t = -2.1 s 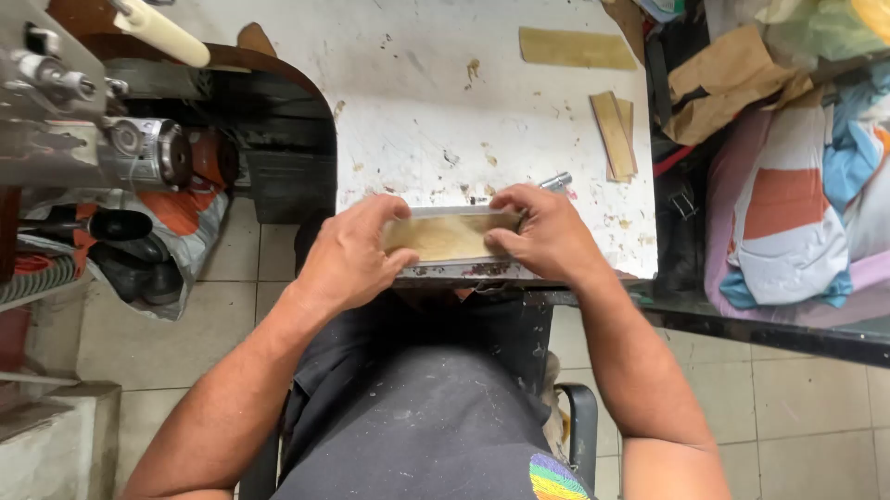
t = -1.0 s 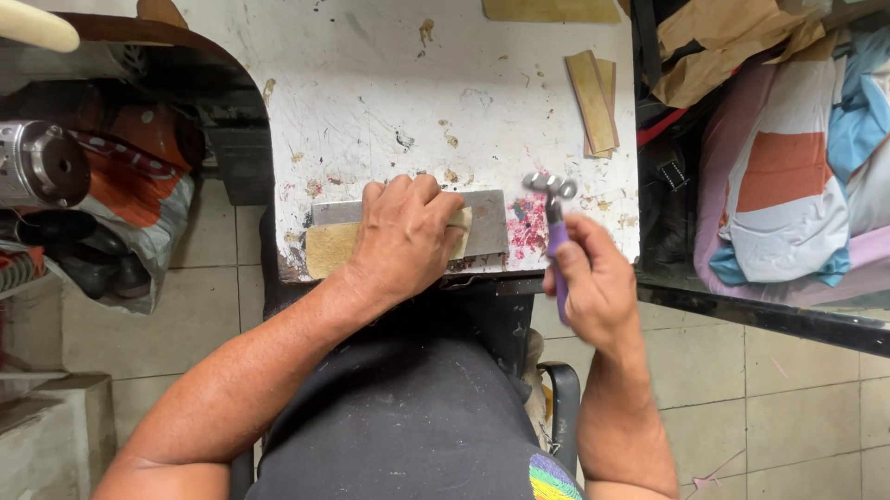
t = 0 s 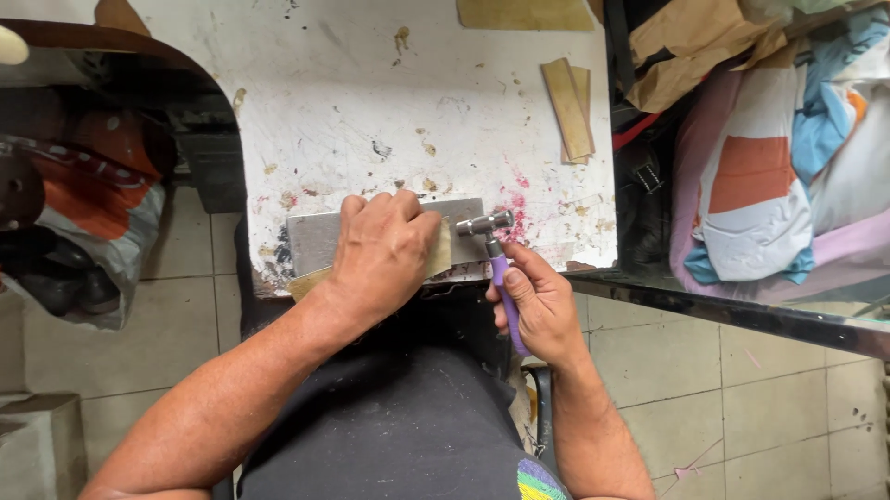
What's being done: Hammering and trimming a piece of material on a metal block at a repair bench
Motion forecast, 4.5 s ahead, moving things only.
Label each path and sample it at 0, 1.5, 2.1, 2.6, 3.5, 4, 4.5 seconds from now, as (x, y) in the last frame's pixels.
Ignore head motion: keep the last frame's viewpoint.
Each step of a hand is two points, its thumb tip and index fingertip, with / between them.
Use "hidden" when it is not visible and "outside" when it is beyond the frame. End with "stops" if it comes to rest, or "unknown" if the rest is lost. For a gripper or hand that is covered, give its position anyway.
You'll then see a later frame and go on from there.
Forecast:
tan leather strip: (370, 268) (366, 272) (369, 271) (368, 270) (365, 270) (378, 269) (400, 263)
small hammer with purple handle: (502, 278) (512, 274) (520, 270) (500, 259) (491, 255) (506, 252) (502, 257)
left hand: (424, 225)/(420, 238) (430, 226)/(434, 231) (429, 224)/(430, 232) (432, 235)/(436, 231) (421, 237)/(427, 239) (426, 229)/(432, 229) (428, 227)/(435, 206)
right hand: (510, 270)/(498, 248) (508, 290)/(512, 249) (523, 290)/(524, 251) (501, 276)/(493, 240) (498, 278)/(478, 243) (512, 271)/(495, 233) (505, 284)/(492, 252)

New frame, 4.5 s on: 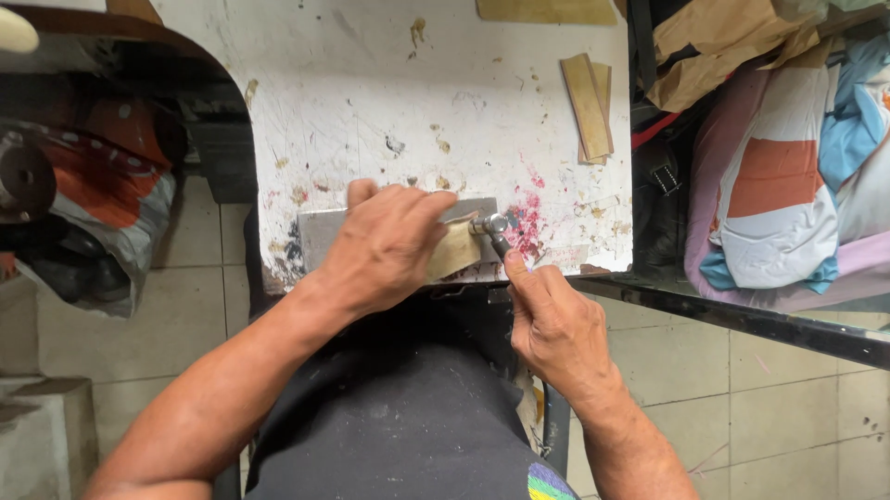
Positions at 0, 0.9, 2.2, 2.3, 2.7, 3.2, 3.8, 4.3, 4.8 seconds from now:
tan leather strip: (410, 264) (408, 253) (392, 256) (390, 256) (392, 259) (389, 262) (393, 269) (392, 268) (411, 260)
small hammer with purple handle: (515, 260) (522, 251) (514, 249) (513, 249) (506, 252) (497, 257) (488, 259) (476, 260) (533, 237)
left hand: (440, 228)/(448, 206) (429, 240)/(419, 243) (438, 229)/(446, 225) (435, 229)/(443, 226) (431, 234)/(438, 230) (419, 241)/(426, 236) (401, 252)/(409, 245) (379, 254)/(392, 248) (399, 249)/(409, 242)
right hand: (517, 288)/(505, 254) (519, 269)/(514, 238) (513, 268)/(497, 235) (514, 269)/(498, 236) (511, 271)/(492, 240) (502, 275)/(483, 243) (497, 278)/(475, 247) (490, 283)/(462, 253) (540, 257)/(525, 230)

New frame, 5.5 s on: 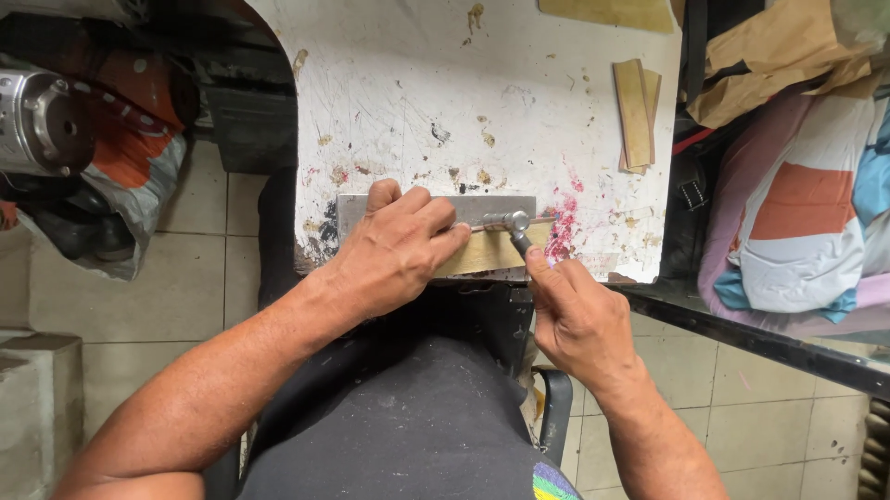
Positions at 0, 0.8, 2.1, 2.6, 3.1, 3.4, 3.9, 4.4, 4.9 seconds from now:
tan leather strip: (470, 253) (467, 253) (452, 257) (489, 253) (487, 253) (488, 253) (478, 257) stops
small hammer with purple handle: (537, 261) (515, 263) (522, 261) (529, 265) (508, 262) (501, 262) (539, 275) (529, 271) (524, 276)
left hand: (452, 239)/(452, 239) (432, 243)/(429, 245) (393, 248)/(399, 253) (434, 229)/(429, 244) (425, 230)/(428, 240) (436, 245)/(416, 235) (480, 242)/(460, 229) (483, 249)/(457, 230) (468, 221)/(452, 209)
right hand: (542, 284)/(526, 251) (520, 288)/(502, 257) (532, 282)/(510, 257) (533, 285)/(518, 260) (518, 287)/(498, 257) (507, 285)/(489, 256) (538, 297)/(528, 266) (529, 293)/(518, 259) (523, 298)/(514, 264)

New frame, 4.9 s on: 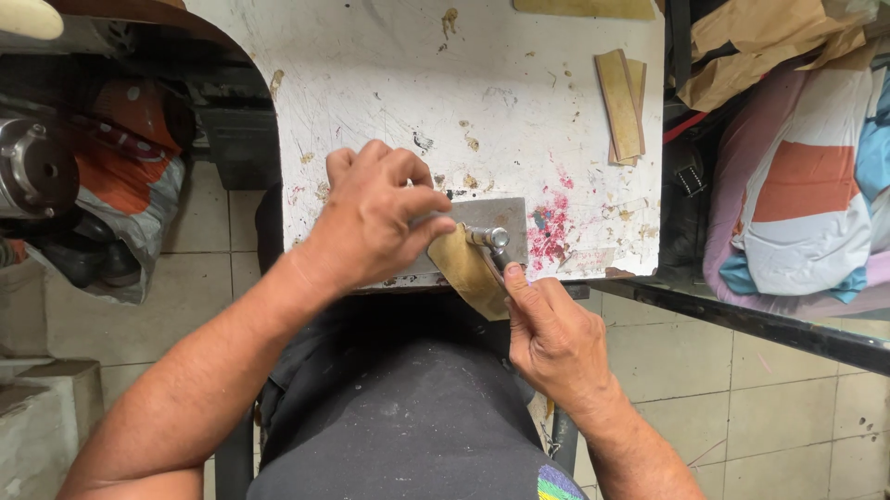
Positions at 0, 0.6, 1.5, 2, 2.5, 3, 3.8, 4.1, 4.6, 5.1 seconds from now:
tan leather strip: (462, 261) (495, 269) stops
small hammer with purple handle: (516, 278) (552, 295) (572, 279) (552, 290) (554, 289) (563, 279) (561, 275) (564, 272) (569, 265) (569, 259)
left hand: (455, 227)/(438, 216) (512, 252)/(496, 233) (503, 250)/(500, 234) (495, 250)/(503, 230) (494, 250)/(499, 237) (503, 250)/(502, 241) (497, 250)/(499, 237) stops
right hand: (517, 300)/(505, 266) (547, 313)/(546, 281) (571, 297)/(566, 263) (548, 312)/(546, 278) (553, 308)/(552, 276) (562, 299)/(557, 265) (565, 297)/(550, 268) (566, 294)/(552, 262) (570, 283)/(557, 249) (580, 273)/(554, 248)

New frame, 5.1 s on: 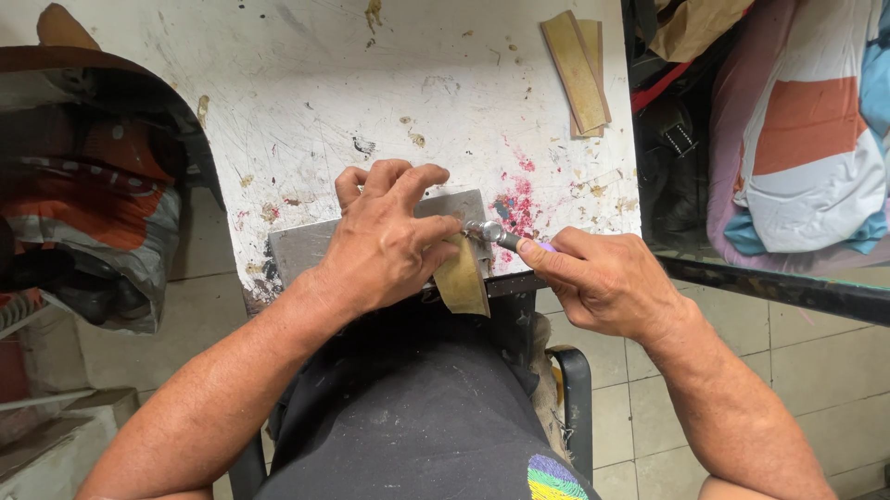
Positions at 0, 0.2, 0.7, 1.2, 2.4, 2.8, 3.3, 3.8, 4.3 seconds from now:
tan leather strip: (456, 264) (456, 266) (458, 265) (456, 265) (444, 276) stops
small hammer with purple handle: (531, 249) (530, 248) (532, 249) (531, 249) (525, 275) (531, 268) (529, 258) (531, 259) (530, 175)
right hand: (547, 262)/(512, 239) (545, 263)/(514, 239) (546, 263)/(513, 239) (546, 264)/(512, 240) (532, 299)/(514, 269) (533, 284)/(517, 252) (539, 272)/(513, 246) (539, 279)/(517, 250) (533, 199)/(508, 167)

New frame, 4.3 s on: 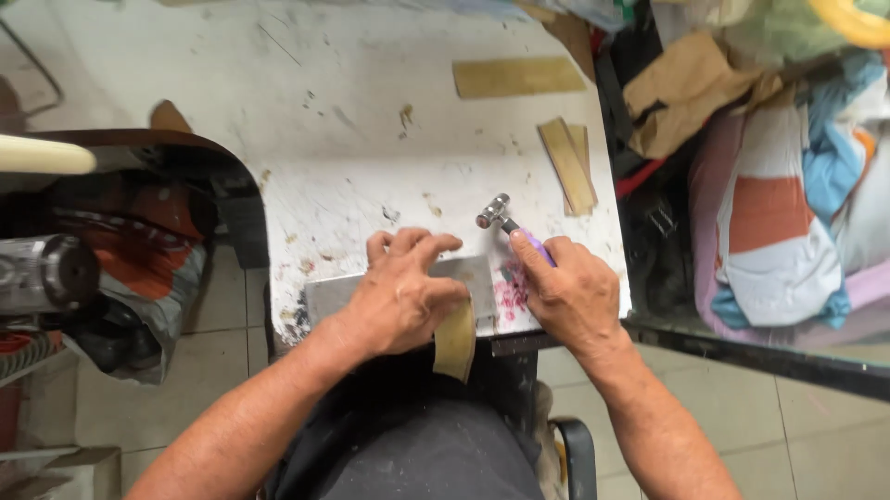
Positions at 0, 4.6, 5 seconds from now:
tan leather strip: (453, 331) (536, 259) (468, 314)
left hand: (457, 303)/(459, 298) (530, 233)/(533, 219) (469, 280)/(461, 289)

